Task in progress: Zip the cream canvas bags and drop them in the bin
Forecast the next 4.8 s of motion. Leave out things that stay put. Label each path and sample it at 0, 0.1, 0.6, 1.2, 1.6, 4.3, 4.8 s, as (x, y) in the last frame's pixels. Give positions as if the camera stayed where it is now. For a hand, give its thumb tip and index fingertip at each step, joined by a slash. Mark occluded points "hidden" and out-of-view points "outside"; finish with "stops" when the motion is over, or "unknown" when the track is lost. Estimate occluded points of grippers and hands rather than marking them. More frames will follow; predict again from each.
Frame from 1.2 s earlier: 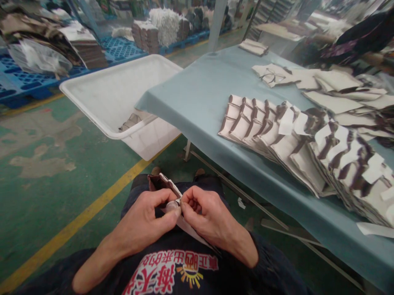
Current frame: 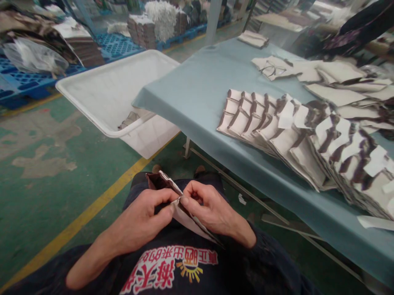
cream canvas bag with brown lining: (180, 210) (181, 210) (180, 209) (170, 204) (162, 202) hidden hidden
white fabric strip: (286, 116) (286, 116) (286, 116) (286, 116) (286, 116) hidden (303, 96)
left hand: (174, 207)/(180, 218) (177, 207)/(179, 219) (177, 198)/(179, 215) (171, 190)/(166, 201) (162, 181)/(165, 197) unknown
right hand: (180, 200)/(188, 206) (179, 201)/(188, 207) (178, 199)/(189, 203) (167, 195)/(174, 205) (169, 206)/(173, 211) (281, 115)/(280, 120) (281, 106)/(280, 114)

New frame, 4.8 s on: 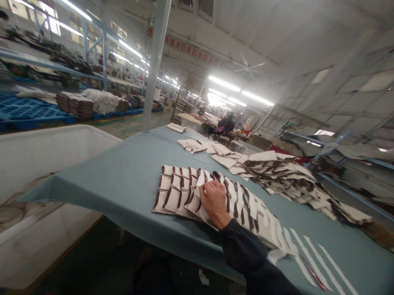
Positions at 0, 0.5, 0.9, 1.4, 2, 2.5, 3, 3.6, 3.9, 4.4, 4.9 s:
white fabric strip: (208, 179) (164, 245) outside outside outside outside outside outside outside outside outside
right hand: (200, 186)/(201, 191) (175, 232)/(168, 247) (172, 281)/outside outside outside outside outside outside outside outside outside

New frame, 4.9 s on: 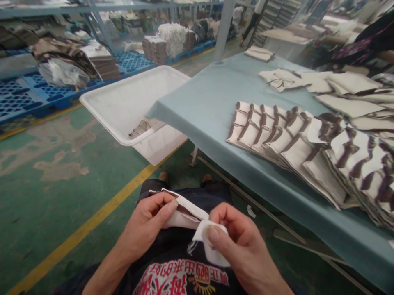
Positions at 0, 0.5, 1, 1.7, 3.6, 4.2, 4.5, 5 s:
cream canvas bag with brown lining: (182, 213) (181, 220) (180, 223) (182, 223) (171, 214) (188, 237) (190, 238) (191, 238)
white fabric strip: (208, 238) (197, 217) (195, 215) (193, 212) (188, 212) (188, 228) (195, 245) (193, 241)
left hand: (180, 204)/(179, 217) (185, 204)/(186, 225) (183, 205)/(188, 222) (181, 202)/(182, 220) (185, 214)/(192, 217) (184, 212)/(190, 218) (187, 220)/(197, 231) (185, 217)/(191, 223)
right hand: (205, 216)/(208, 225) (199, 212)/(204, 226) (195, 209)/(200, 222) (192, 207)/(198, 219) unknown

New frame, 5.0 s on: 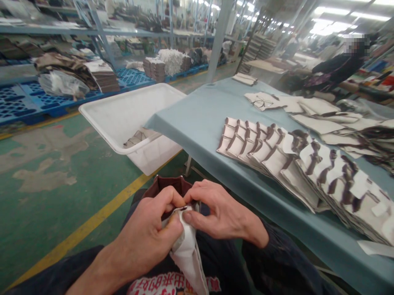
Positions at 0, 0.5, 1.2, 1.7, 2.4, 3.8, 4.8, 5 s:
cream canvas bag with brown lining: (182, 234) (182, 226) (186, 228) (186, 235) (185, 238) (179, 230) (188, 229) (186, 228)
white fabric strip: (183, 236) (182, 236) (184, 234) (182, 245) (181, 251) (150, 248) hidden hidden
left hand: (177, 214)/(181, 220) (172, 213)/(183, 220) (174, 215)/(187, 211) (178, 214)/(171, 233) (176, 224)/(166, 247) (165, 205)/(140, 221) (183, 200)/(184, 212) (187, 205)/(183, 219)
right hand: (183, 213)/(186, 214) (186, 217)/(189, 220) (192, 217)/(194, 222) (194, 222)/(190, 229) (189, 225)/(188, 237) (195, 216)/(203, 213) (184, 213)/(196, 209) (182, 220)/(198, 209)

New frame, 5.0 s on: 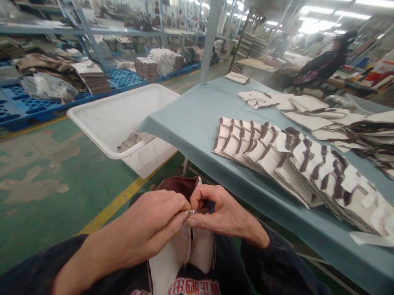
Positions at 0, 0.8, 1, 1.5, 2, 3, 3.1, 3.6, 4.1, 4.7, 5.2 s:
cream canvas bag with brown lining: (183, 238) (180, 242) (177, 239) (178, 244) (181, 243) (174, 245) (173, 245) (173, 243) (182, 240) (176, 243) (172, 241)
left hand: (183, 213)/(180, 227) (183, 203)/(179, 220) (181, 200)/(179, 217) (184, 206)/(179, 225) (191, 214)/(180, 224) (171, 208)/(172, 220) (171, 208)/(169, 222) (166, 215)/(173, 222) (170, 221)/(183, 215) (167, 212)/(176, 221) (178, 215)/(157, 239)
right hand: (179, 230)/(195, 215) (181, 214)/(194, 215) (189, 208)/(187, 208) (190, 211)/(193, 216) (187, 207)/(196, 216) (182, 211)/(183, 216) (181, 212)/(181, 218) (175, 222)/(182, 222) (175, 206)/(192, 217) (185, 213)/(191, 229) (187, 217)/(183, 230)

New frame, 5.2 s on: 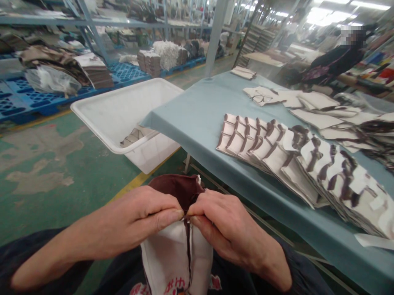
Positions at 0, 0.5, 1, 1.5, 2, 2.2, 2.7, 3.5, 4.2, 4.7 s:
cream canvas bag with brown lining: (177, 238) (178, 241) (182, 245) (179, 246) (175, 235) (178, 227) (181, 235) (191, 243) (184, 241) (179, 245)
left hand: (183, 212)/(162, 235) (182, 221)/(171, 239) (180, 217)/(168, 243) (196, 226)/(163, 222) (186, 208)/(163, 230) (186, 209)/(164, 231) (174, 227)/(159, 248) (193, 225)/(182, 227) (182, 209)/(168, 221) (179, 206)/(159, 224)
right hand: (192, 214)/(188, 227) (192, 219)/(188, 230) (175, 239)/(193, 231) (191, 227)/(194, 235) (186, 215)/(187, 223) (181, 216)/(186, 221) (194, 224)/(189, 210) (189, 225)/(201, 225) (178, 225)/(190, 219) (171, 225)/(182, 219)

